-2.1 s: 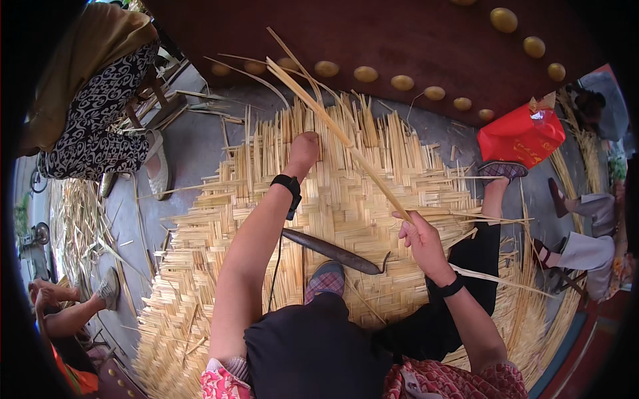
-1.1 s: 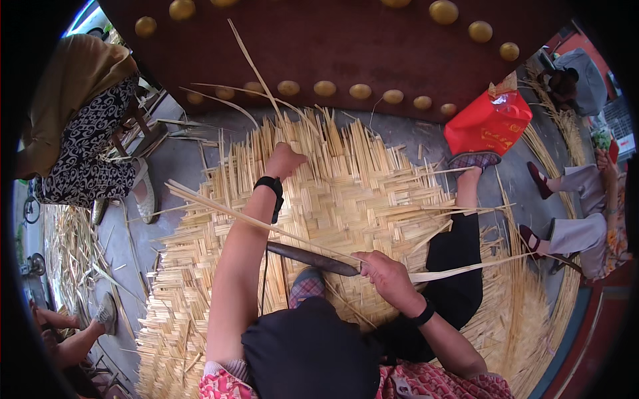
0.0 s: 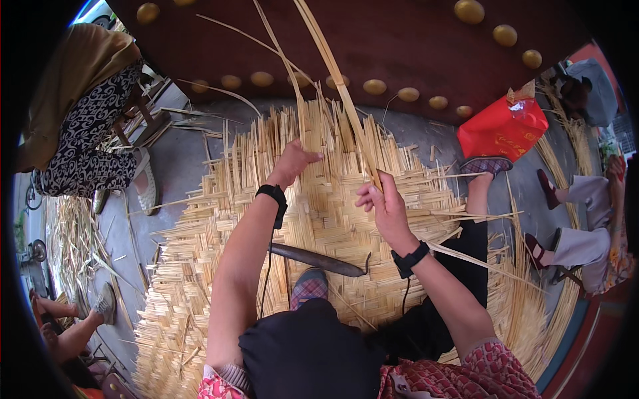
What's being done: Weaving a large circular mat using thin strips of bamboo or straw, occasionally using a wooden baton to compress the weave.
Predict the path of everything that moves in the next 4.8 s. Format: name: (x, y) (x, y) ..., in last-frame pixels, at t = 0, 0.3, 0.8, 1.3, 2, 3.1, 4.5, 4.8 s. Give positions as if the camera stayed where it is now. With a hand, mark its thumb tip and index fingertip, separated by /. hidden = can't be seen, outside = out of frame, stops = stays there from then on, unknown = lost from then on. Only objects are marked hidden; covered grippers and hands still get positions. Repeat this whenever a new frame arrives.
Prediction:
long pale reed strip: (371, 170) (318, 117) (338, 162) (287, 175) (354, 173) (239, 193) (258, 196) (254, 169)
left hand: (323, 156)/(317, 143) (321, 167)/(324, 146) (269, 163)/(267, 155) (256, 157)/(263, 162) (280, 164)/(279, 152) (230, 167)/(232, 160) (235, 173)/(236, 167) (247, 175)/(249, 163)
right hand: (372, 189)/(365, 177) (336, 154)/(331, 146) (343, 165)/(344, 159) (289, 182)/(293, 176) (291, 172)/(298, 173) (252, 189)/(248, 184) (258, 194)/(256, 189) (257, 179)/(262, 177)

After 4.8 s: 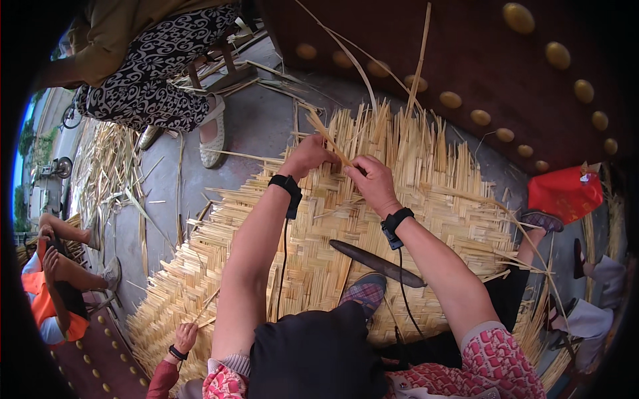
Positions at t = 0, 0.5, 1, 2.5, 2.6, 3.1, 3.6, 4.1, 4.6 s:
dark tapered weaving baton: (376, 263) (376, 263) (376, 263) (425, 291) (432, 303) (464, 234) (480, 220) (480, 220) (421, 315)
long pale reed strip: (341, 157) (341, 167) (451, 192) (512, 234) (512, 234) (548, 209) (542, 217) (549, 220) (468, 184)
left hand: (334, 160)/(338, 148) (323, 158)/(325, 140) (307, 162)/(307, 157) (459, 181)/(451, 171) (464, 196)/(459, 178) (508, 209)/(503, 205) (501, 206)/(501, 204) (496, 222)/(490, 226) (445, 183)/(439, 177)
right hand: (348, 169)/(353, 169) (340, 171)/(339, 168) (429, 184)/(430, 176) (451, 303)/(454, 295) (459, 315)/(462, 308) (483, 270)/(477, 248) (490, 243)/(487, 225) (485, 229)/(480, 217) (435, 331)/(434, 326)

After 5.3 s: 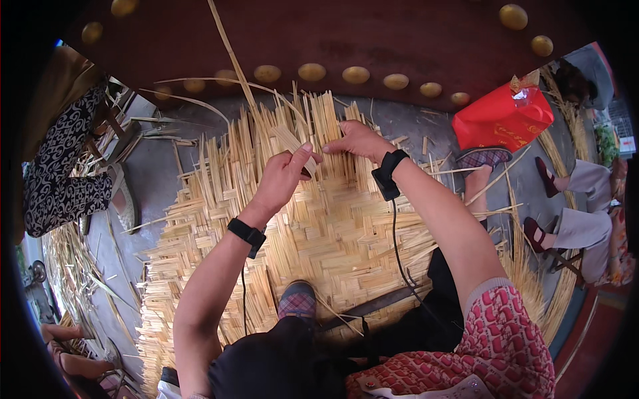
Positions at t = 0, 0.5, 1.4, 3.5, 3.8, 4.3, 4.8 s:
long pale reed strip: (297, 148) (267, 168) (370, 179) (445, 261) (415, 253) (429, 263) (336, 255)
left hand: (307, 143)/(316, 163) (284, 167)/(278, 162) (360, 182)/(359, 175) (306, 222)/(312, 217) (301, 214)/(301, 208) (294, 220)/(290, 215) (295, 227)/(288, 220)
right hand: (323, 141)/(328, 137) (350, 144)/(359, 136) (382, 144)/(388, 137) (348, 238)/(351, 232) (357, 239)/(360, 233) (349, 246)/(355, 242) (355, 251)/(360, 248)

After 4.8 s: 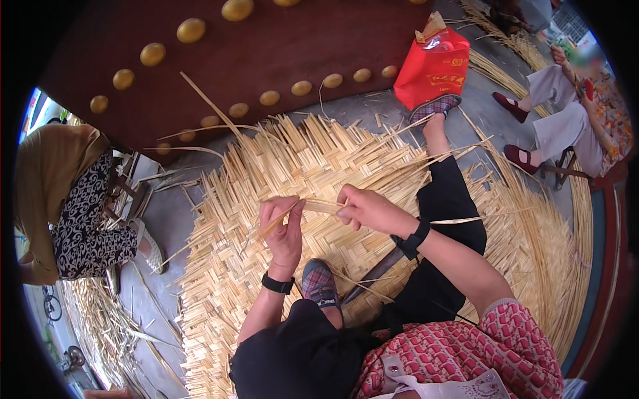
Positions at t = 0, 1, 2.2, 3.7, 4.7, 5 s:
long pale reed strip: (324, 206) (384, 189) (416, 162) (327, 130) (244, 104) (175, 221)
left hand: (289, 198)/(282, 193) (294, 208)/(301, 200) (230, 174)/(223, 165) (253, 176)/(250, 169) (251, 186)/(244, 171) (204, 205)/(194, 197)
right hand: (345, 209)/(350, 207) (325, 206)/(315, 194) (344, 226)/(337, 223) (322, 198)/(317, 183) (253, 174)/(245, 170) (267, 173)/(267, 171)

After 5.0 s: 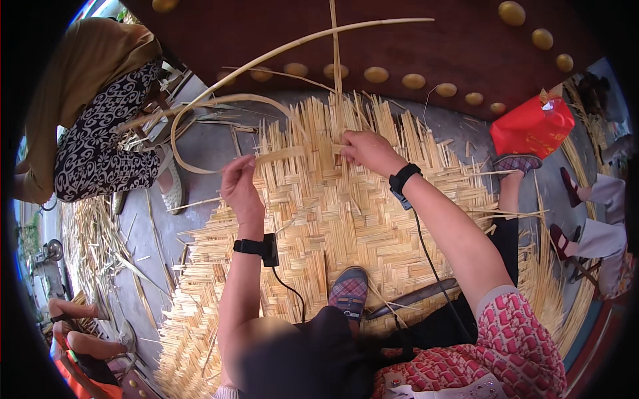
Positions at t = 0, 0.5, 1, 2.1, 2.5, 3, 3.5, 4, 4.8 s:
long pale reed strip: (220, 170) (268, 167) (274, 164) (265, 163) (241, 174) (293, 166) (300, 166) (301, 164) (279, 174)
left hand: (262, 164)/(255, 150) (338, 164)/(349, 148) (349, 166)/(347, 159) (335, 145)/(309, 114) (290, 167)/(281, 159) (351, 158)/(356, 141) (366, 170)/(371, 166) (383, 169)/(379, 158) (338, 174)/(324, 150)
right hand: (345, 155)/(346, 152) (374, 156)/(376, 162) (369, 144)/(362, 146) (392, 161)/(387, 148) (389, 151)/(382, 142) (412, 158)/(414, 159) (393, 141)/(394, 140) (381, 135)/(391, 125) (412, 158)/(415, 149)

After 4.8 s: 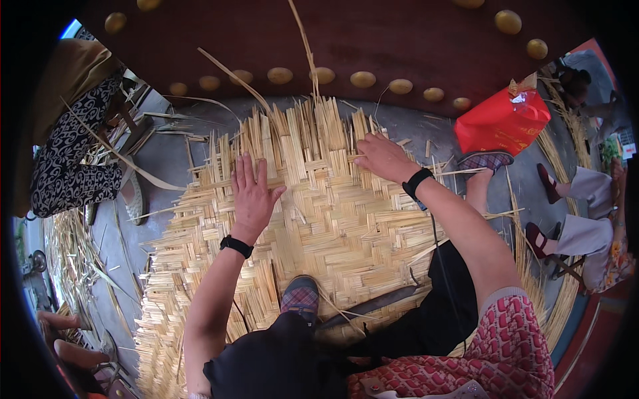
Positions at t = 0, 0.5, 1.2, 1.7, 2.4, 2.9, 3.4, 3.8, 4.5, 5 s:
long pale reed strip: (220, 186) (228, 178) (262, 168) (262, 166) outside outside outside outside outside hidden
left hand: (280, 182)/(264, 159) (289, 189)/(290, 165) (353, 171)/(357, 167) (354, 160)/(352, 156) (294, 249)/(299, 241) (292, 320)/(303, 305) (300, 362)/(313, 347) (295, 378)/(310, 363) (303, 367)/(316, 357) (348, 370)/(355, 358)
right hand: (359, 162)/(363, 153) (372, 164)/(381, 161) (359, 152)/(360, 134) (367, 154)/(372, 138) (503, 299)/(508, 289) (505, 338)/(505, 330) (448, 300)/(432, 286) (462, 367)/(449, 358) (400, 272)/(399, 266) (412, 319)/(410, 313)

